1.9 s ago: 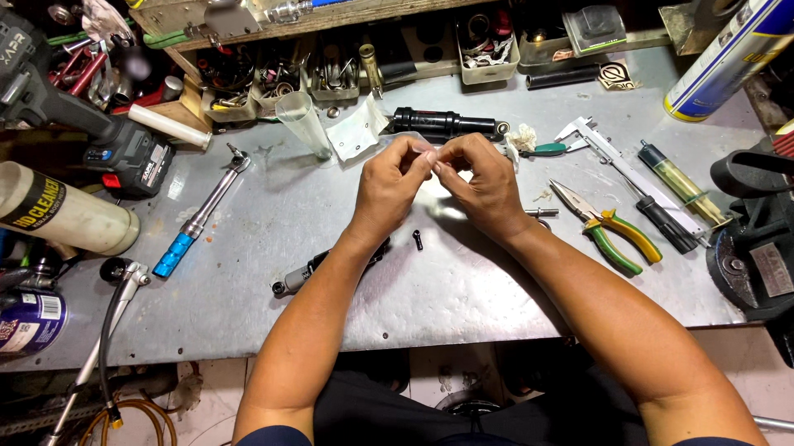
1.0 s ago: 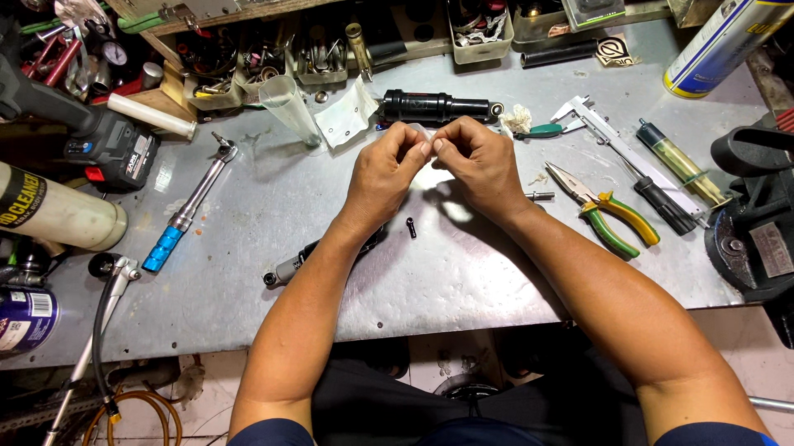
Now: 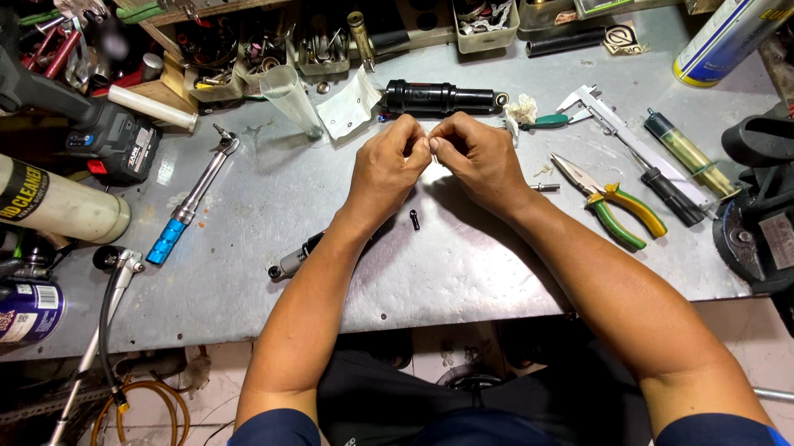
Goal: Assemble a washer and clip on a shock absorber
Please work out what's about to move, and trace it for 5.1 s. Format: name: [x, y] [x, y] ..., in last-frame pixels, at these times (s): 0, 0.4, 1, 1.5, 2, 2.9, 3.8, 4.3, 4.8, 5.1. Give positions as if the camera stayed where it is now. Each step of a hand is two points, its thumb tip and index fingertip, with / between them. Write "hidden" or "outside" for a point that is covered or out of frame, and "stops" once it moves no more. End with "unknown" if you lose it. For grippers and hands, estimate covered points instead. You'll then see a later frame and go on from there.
clear plastic zip bag: [421, 120] [425, 119] [431, 132] [438, 128] [436, 105] [443, 105] [453, 117] [451, 132] stops
green-handled hook pick: [540, 123] [540, 123] [540, 123] [540, 123] [518, 127] [559, 109] [508, 137] [490, 149] [479, 156] [474, 158]
crumpled white tissue: [521, 111] [521, 111] [521, 111] [521, 111] [526, 100] [530, 136] hidden hidden hidden hidden
left hand: [425, 139]/[420, 145] [425, 141]/[420, 149] [414, 118]/[412, 117] [431, 128]/[430, 119] [407, 112]/[412, 116] [412, 113]/[419, 112] [426, 122]/[433, 124] [429, 127]/[434, 135] stops
right hand: [435, 135]/[432, 137] [450, 119]/[449, 122] [467, 124]/[443, 106] [451, 113]/[444, 108] [524, 128]/[518, 116] [555, 122]/[556, 86] [508, 142]/[506, 128] [496, 149]/[498, 143] [486, 157]/[487, 148] [481, 159]/[482, 151]

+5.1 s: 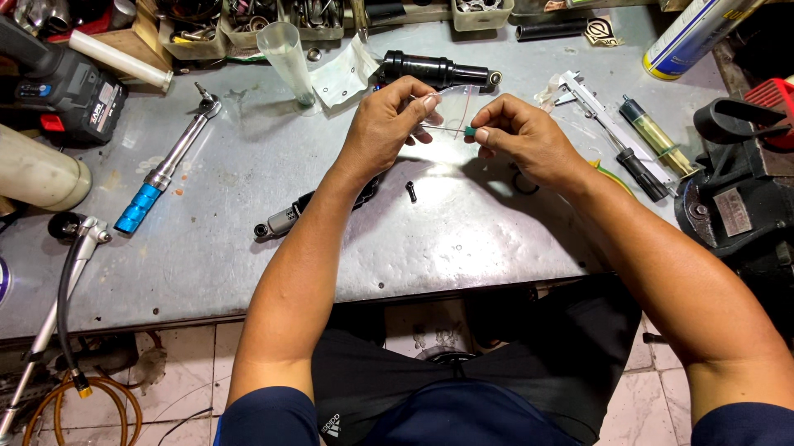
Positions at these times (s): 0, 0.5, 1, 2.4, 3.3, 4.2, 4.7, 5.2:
green-handled hook pick: [470, 131] [480, 132] [493, 124] [493, 134] [493, 128] [495, 126] [492, 133] [511, 131]
left hand: [435, 97]/[436, 105] [433, 95]/[436, 104] [423, 123]/[443, 69] [416, 121]/[435, 54] [419, 118]/[437, 53] [425, 123]/[438, 64] [428, 123]/[440, 68] [413, 109]/[427, 60]
right hand: [476, 133]/[477, 126] [487, 133]/[479, 127] [499, 123]/[493, 122] [500, 120]/[488, 131] [500, 125]/[493, 122] [505, 122]/[497, 120] [501, 123]/[490, 127] [521, 118]/[509, 126]

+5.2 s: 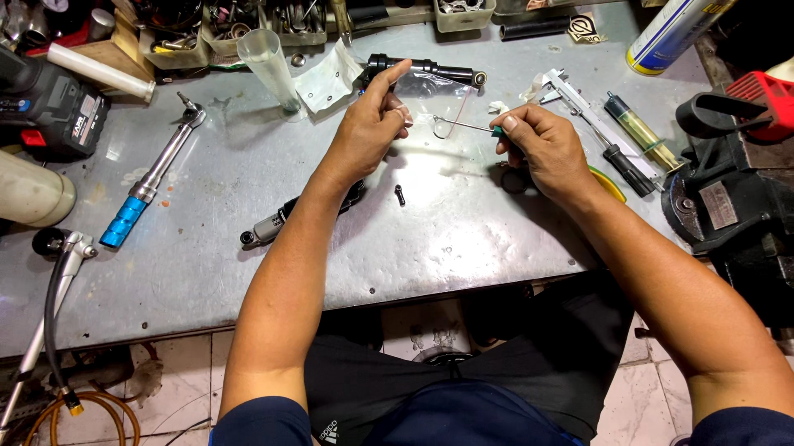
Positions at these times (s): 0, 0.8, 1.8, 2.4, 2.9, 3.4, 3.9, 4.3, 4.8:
clear plastic zip bag: [439, 102] [417, 91] [424, 143] stops
green-handled hook pick: [496, 131] [512, 133] [501, 133] [497, 133] [491, 139] [483, 172] [502, 179] stops
left hand: [398, 113]/[410, 63] [395, 109]/[411, 99] [417, 108]/[420, 101] [430, 124]/[429, 120] [431, 124]/[429, 125] [421, 123]/[419, 129] [407, 202]/[409, 201] [403, 201]/[407, 199] [400, 189]/[382, 188]
right hand: [506, 117]/[494, 126] [518, 124]/[511, 126] [510, 123]/[502, 129] [505, 122]/[499, 126] [496, 139]/[495, 132] [484, 170]/[489, 168] [432, 193]/[431, 190] [414, 195]/[415, 191] [423, 172]/[426, 174]

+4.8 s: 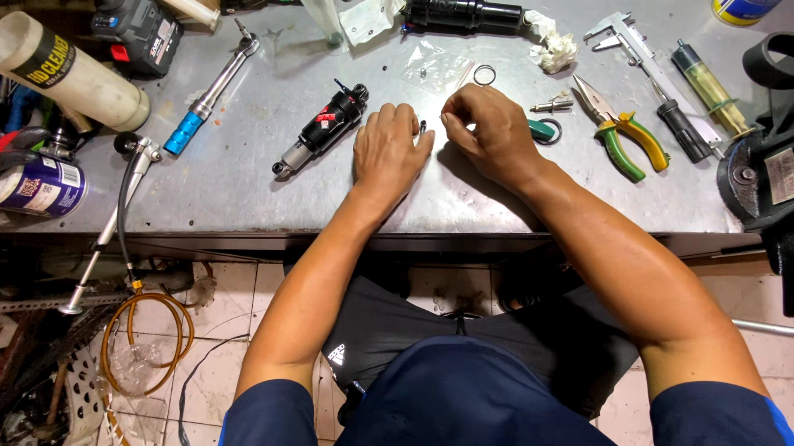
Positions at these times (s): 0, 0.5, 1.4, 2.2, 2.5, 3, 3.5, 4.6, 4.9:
small black bolt-shaped pin: [422, 126] [445, 41] [442, 55] [447, 61] stops
tiny O-ring washer: hidden [451, 33] [451, 49] hidden hidden hidden hidden hidden hidden
left hand: [428, 135]/[410, 131] [439, 46]/[440, 34] [444, 57]/[442, 46] [451, 66]/[449, 53] [447, 68]/[450, 54] stops
right hand: [448, 115]/[451, 117] [461, 29]/[460, 32] [456, 43]/[458, 46] [453, 50]/[456, 50] [456, 51]/[457, 51] [454, 57]/[459, 53] stops

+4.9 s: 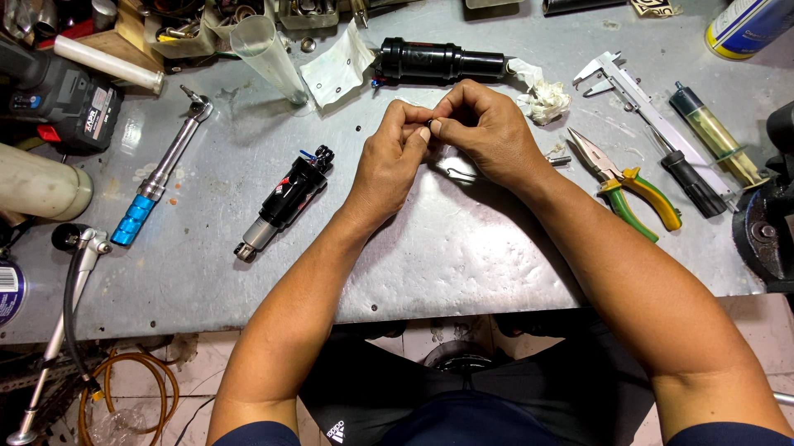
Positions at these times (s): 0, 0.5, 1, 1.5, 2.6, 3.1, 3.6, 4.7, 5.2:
green-handled hook pick: hidden hidden hidden hidden [466, 111] [460, 116] [436, 107] [429, 115] [432, 117]
small black bolt-shaped pin: [429, 124] [427, 122] [426, 122] [416, 112] [425, 112] [428, 119] [411, 107] stops
tiny O-ring washer: hidden hidden [427, 119] [416, 112] [426, 111] [419, 108] [411, 106] [412, 107] [416, 110]
left hand: [425, 131]/[432, 122] [424, 126]/[431, 118] [423, 125]/[426, 115] [418, 117]/[416, 105] [418, 115]/[425, 108] [424, 124]/[428, 118] [405, 113]/[409, 104] [404, 113]/[409, 103] [406, 114]/[414, 107]
right hand: [430, 122]/[438, 120] [431, 121]/[438, 118] [435, 115]/[436, 120] [450, 105]/[449, 108] [441, 118]/[438, 105] [440, 122]/[437, 115] [441, 114]/[429, 97] [437, 126]/[423, 110] [438, 124]/[427, 109]

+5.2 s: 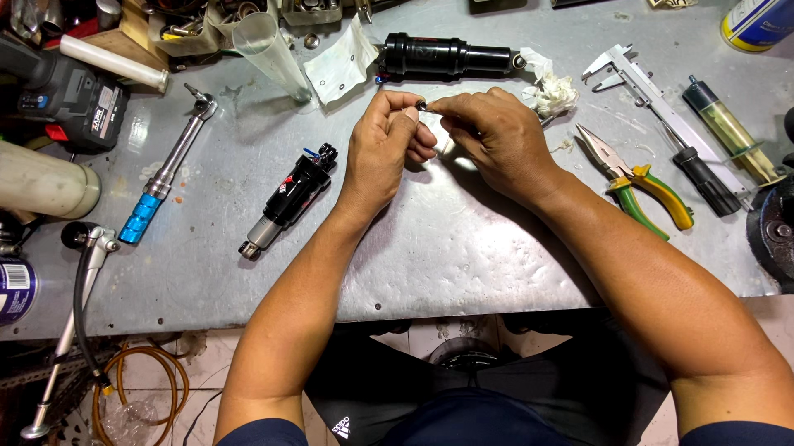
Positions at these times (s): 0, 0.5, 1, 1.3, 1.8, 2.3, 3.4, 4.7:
green-handled hook pick: [438, 111] [436, 112] [436, 113] [451, 106] [450, 109] [458, 108] [439, 111] [437, 117]
left hand: [412, 109]/[420, 102] [412, 110]/[421, 104] [411, 108]/[422, 108] [409, 108]/[418, 103] [410, 107]/[417, 103] [420, 115]/[429, 117] [406, 97]/[413, 86] [413, 102]/[420, 90]

